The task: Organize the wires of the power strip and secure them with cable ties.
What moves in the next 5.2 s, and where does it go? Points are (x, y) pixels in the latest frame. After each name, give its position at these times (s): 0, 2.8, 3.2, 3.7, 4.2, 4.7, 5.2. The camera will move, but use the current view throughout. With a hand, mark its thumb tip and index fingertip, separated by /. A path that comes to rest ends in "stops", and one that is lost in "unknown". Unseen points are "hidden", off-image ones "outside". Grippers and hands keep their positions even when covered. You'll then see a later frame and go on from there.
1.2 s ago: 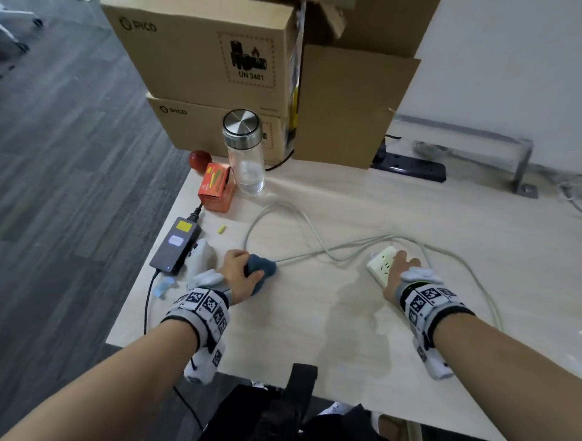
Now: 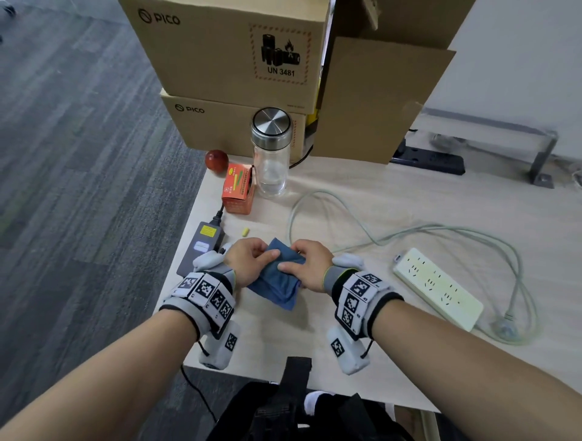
blue cloth: (277, 275) (344, 262) (344, 262) (344, 262) (344, 262) hidden hidden
white power strip with cord: (438, 288) (569, 291) (556, 305) (551, 330) outside outside (567, 332)
left hand: (278, 250)/(271, 259) (462, 232)/(455, 239) (468, 234)/(465, 230) (493, 277)/(470, 267) (430, 218)/(425, 207) (455, 190)/(450, 194) (507, 190)/(495, 192)
right hand: (278, 264)/(289, 261) (499, 256)/(494, 257) (508, 267)/(507, 270) (537, 285)/(551, 266) (530, 245)/(535, 232) (541, 231)/(546, 230) (556, 232)/(552, 233)

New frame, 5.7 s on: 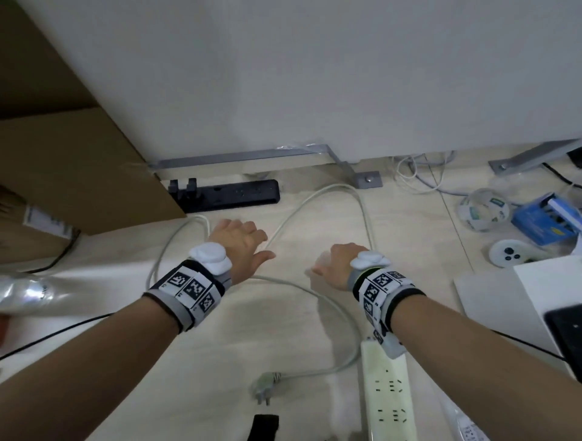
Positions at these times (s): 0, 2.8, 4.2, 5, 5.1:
white power strip with cord: (387, 393) hidden outside outside outside
right hand: (316, 264)/(336, 264) (262, 292)/(256, 280) (257, 292)/(251, 286) (234, 277)/(244, 276) (229, 286)/(243, 281)

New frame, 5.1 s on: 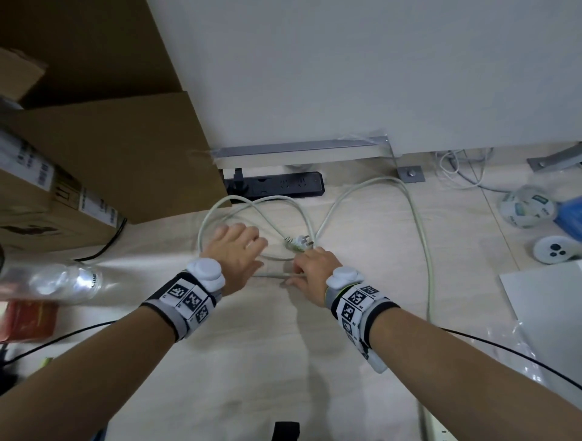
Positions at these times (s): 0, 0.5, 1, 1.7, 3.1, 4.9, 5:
white power strip with cord: (438, 431) (436, 432) (451, 436) (472, 415) (495, 393) (444, 295) (447, 298)
white cable tie: hidden hidden hidden hidden (416, 223) hidden (416, 161)
left hand: (259, 267)/(260, 244) (248, 259)/(228, 216) (285, 280)/(284, 246) (434, 427)/(455, 366) (408, 220)/(413, 220) unknown
right hand: (285, 276)/(296, 271) (283, 269)/(291, 266) (308, 274)/(310, 266) (508, 371)/(512, 355) (419, 224)/(423, 229) (419, 159)/(414, 169) (424, 162)/(421, 172)

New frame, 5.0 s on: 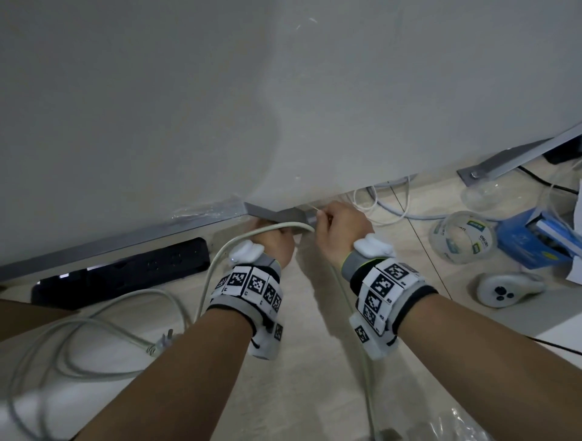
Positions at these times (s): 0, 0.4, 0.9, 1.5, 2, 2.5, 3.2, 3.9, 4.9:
white power strip with cord: (369, 405) (381, 432) (383, 425) (383, 424) (383, 424) (383, 423) (381, 420) (378, 418) (384, 415)
white cable tie: (315, 208) (303, 212) (307, 216) (306, 218) (307, 219) (307, 220) (302, 223) (301, 219) (295, 217)
left hand: (283, 218)/(284, 223) (287, 223)/(290, 235) (292, 231)/(295, 234) (294, 231)/(296, 236) (293, 229)/(298, 235) (295, 231)/(298, 237) (296, 229)/(302, 231) (222, 244)/(237, 248) (273, 221)/(283, 229)
right hand: (322, 209)/(324, 220) (310, 222)/(302, 235) (311, 218)/(306, 229) (308, 216)/(303, 227) (310, 218)/(304, 229) (310, 214)/(305, 226) (299, 226)/(296, 232) (315, 244)/(307, 235) (302, 266)/(302, 229)

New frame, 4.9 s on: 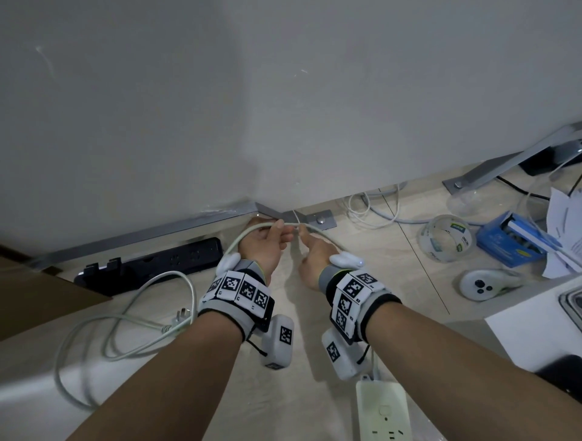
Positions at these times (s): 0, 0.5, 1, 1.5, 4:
white power strip with cord: (383, 412) (386, 413) (393, 432) stops
left hand: (278, 221)/(286, 227) (280, 220)/(282, 226) (286, 248)/(289, 249) (229, 306)/(217, 288) (222, 411)/(224, 359)
right hand: (303, 259)/(303, 229) (300, 266)/(294, 260) (304, 269)/(312, 263) (325, 331)/(335, 313) (324, 407)/(339, 357)

